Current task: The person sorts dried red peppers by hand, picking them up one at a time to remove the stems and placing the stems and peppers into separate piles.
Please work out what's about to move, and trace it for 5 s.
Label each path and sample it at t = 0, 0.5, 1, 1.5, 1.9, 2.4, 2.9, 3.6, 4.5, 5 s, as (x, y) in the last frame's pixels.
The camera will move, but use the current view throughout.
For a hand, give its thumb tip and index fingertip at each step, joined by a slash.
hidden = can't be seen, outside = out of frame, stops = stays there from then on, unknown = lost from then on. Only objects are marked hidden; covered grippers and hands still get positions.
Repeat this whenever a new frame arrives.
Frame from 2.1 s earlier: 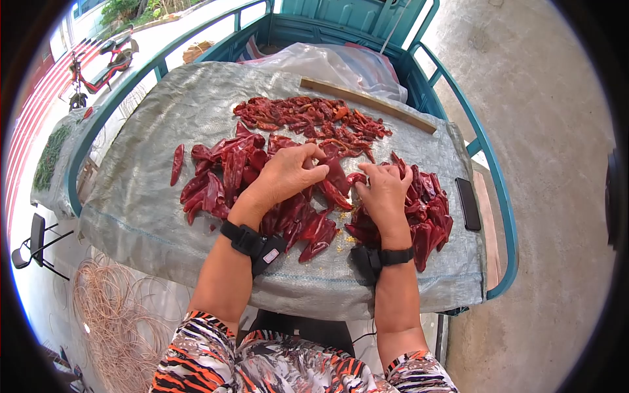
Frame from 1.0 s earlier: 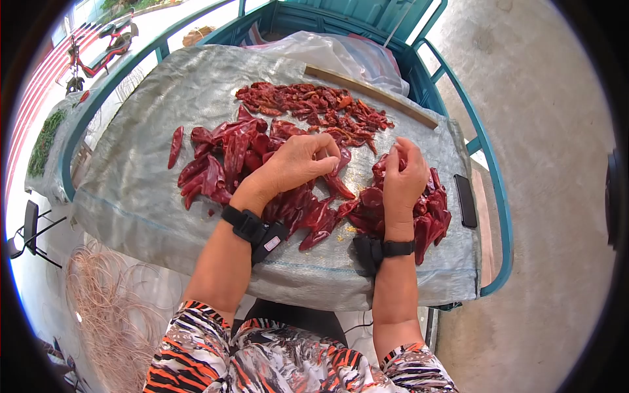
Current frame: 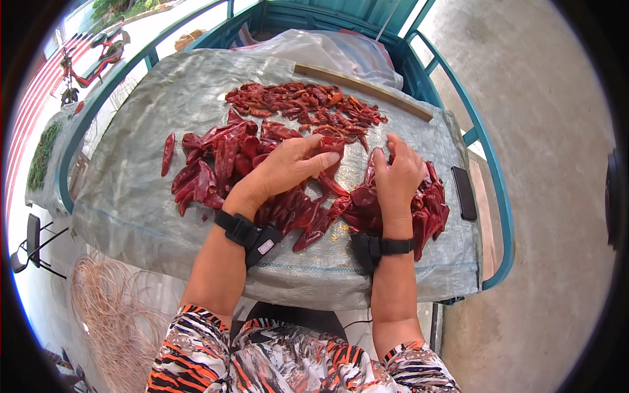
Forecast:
glossy dried red pepper: (330, 149) (327, 161) (325, 171) (324, 168) hidden hidden hidden hidden hidden hidden
dark red dried pepper: hidden hidden (360, 199) (364, 199) (347, 171) (322, 185) hidden hidden hidden hidden
wrinkled dried red pepper: hidden hidden hidden hidden hidden hidden hidden (359, 242) (381, 225) (386, 188)
left hand: (332, 164)/(330, 147) (325, 156)/(322, 123) (326, 153)/(322, 142) (325, 157)/(328, 142) (336, 176)/(335, 162) (325, 159)/(329, 138) (333, 166)/(331, 160) (328, 149)/(326, 149) (335, 166)/(341, 163) (380, 196)/(376, 179)
right hand: (373, 151)/(383, 146) (369, 170)/(378, 153) (359, 156)/(360, 137) (367, 207)/(369, 190) (356, 166)/(362, 158) (372, 196)/(359, 191) (360, 197)/(363, 174) (358, 206)/(364, 192) (383, 234)/(391, 215) (375, 202)/(389, 188)

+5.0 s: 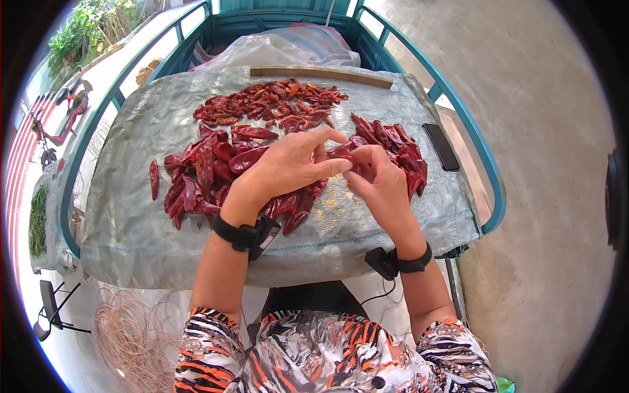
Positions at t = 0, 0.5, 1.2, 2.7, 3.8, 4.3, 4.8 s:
long dried red pepper: hidden hidden hidden (359, 144) (352, 132) (324, 147) (318, 159)
left hand: (343, 162)/(338, 149) (342, 152)/(338, 145) (324, 163)/(326, 152) (321, 161)/(323, 148) (311, 146)/(310, 133) (306, 144)/(309, 139) (310, 157)/(314, 141)
right hand: (343, 170)/(353, 154) (359, 177)/(369, 152) (344, 159)/(346, 146) (359, 155)/(366, 138) (352, 143)/(357, 126) (345, 155)/(351, 131) (350, 156)/(356, 149)

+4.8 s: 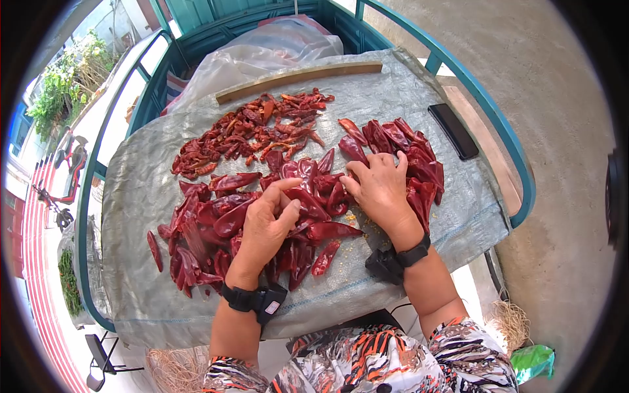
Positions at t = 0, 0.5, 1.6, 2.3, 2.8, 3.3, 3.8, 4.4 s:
long dark red dried pepper: hidden hidden hidden hidden hidden (374, 137) (379, 137) (337, 165)
left hand: (296, 204)/(297, 180) (289, 194)/(284, 172) (300, 213)/(302, 194) (318, 191)/(308, 192) (331, 216)/(333, 194) (347, 207)/(347, 180) (314, 202)/(324, 187) (332, 184)/(318, 155)
right hand: (347, 179)/(353, 169) (324, 223)/(326, 218) (363, 169)/(360, 161) (394, 161)/(398, 147) (376, 188)/(374, 183) (369, 190)/(371, 184) (389, 148)/(392, 119) (359, 181)/(347, 159)

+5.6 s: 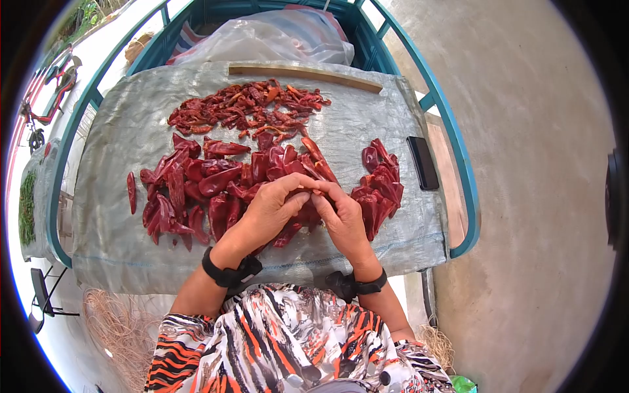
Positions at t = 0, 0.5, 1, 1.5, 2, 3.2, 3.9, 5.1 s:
plump dried red pepper: hidden hidden (368, 202) (340, 200) (325, 187) hidden hidden hidden
dark red dried pepper: hidden hidden hidden hidden hidden (358, 202) (342, 201) (350, 202)
left hand: (306, 196)/(316, 187) (303, 196)/(308, 186) (310, 206)/(315, 199) (331, 213)/(334, 188) (316, 202)/(318, 171) (314, 200)/(321, 189) (315, 194)/(316, 178) (334, 218)/(338, 210)
right hand: (314, 196)/(311, 184) (315, 204)/(317, 187) (370, 208)/(382, 187) (348, 209)/(355, 185) (351, 222)/(359, 204) (362, 213)/(362, 198) (366, 199)/(365, 185) (381, 211)/(394, 199)

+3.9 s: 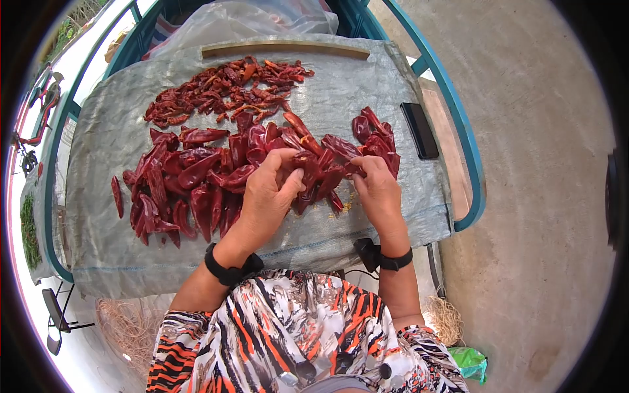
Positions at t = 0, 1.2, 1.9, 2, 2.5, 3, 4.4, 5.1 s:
short dried red pepper: hidden (372, 177) (367, 175) (369, 174) (365, 190) (345, 211) (317, 180) hidden
left hand: (299, 174)/(299, 155) (322, 198)/(325, 189) (314, 197)/(314, 189) (319, 199)/(318, 189) (321, 208)/(327, 192) (332, 212)/(334, 197) (319, 190)/(319, 167) (323, 201)/(331, 187)
right hand: (358, 174)/(356, 158) (377, 186)/(390, 171) (366, 187)/(368, 167) (379, 186)/(378, 162) (369, 195)/(368, 183) (342, 212)/(337, 203) (331, 187)/(327, 174) (381, 167)/(400, 149)

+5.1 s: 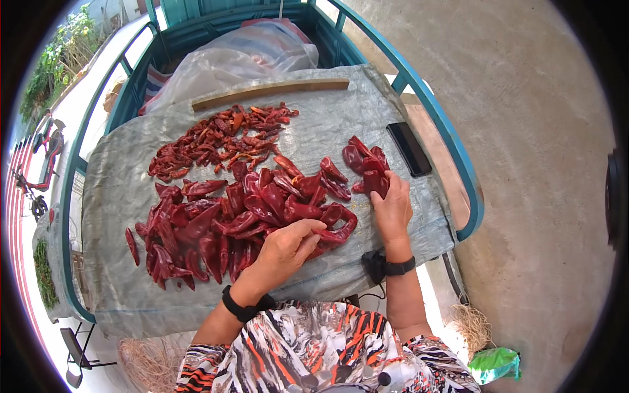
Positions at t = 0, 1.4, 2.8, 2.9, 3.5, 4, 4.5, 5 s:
flat dried red pepper: (375, 181) (359, 223) hidden hidden hidden hidden hidden hidden
small dried red pepper: hidden (368, 189) (320, 220) (317, 208) hidden hidden hidden hidden
wide dried red pepper: hidden (377, 171) (377, 171) (377, 171) (373, 168) (333, 191) (343, 161) (344, 151)
left hand: (317, 237)/(322, 223) (324, 244)/(326, 225) (317, 237)/(319, 205) (311, 233)/(311, 203) (309, 235)/(310, 206) (307, 222)/(305, 197) (293, 213)/(294, 205) (296, 214)/(295, 213)
right hand: (373, 194)/(388, 173) (351, 234)/(351, 199) (323, 228)/(327, 215) (329, 209)/(335, 198) (374, 178)/(379, 160) (331, 207)/(326, 185) (337, 169)/(335, 158) (337, 160)/(335, 150)

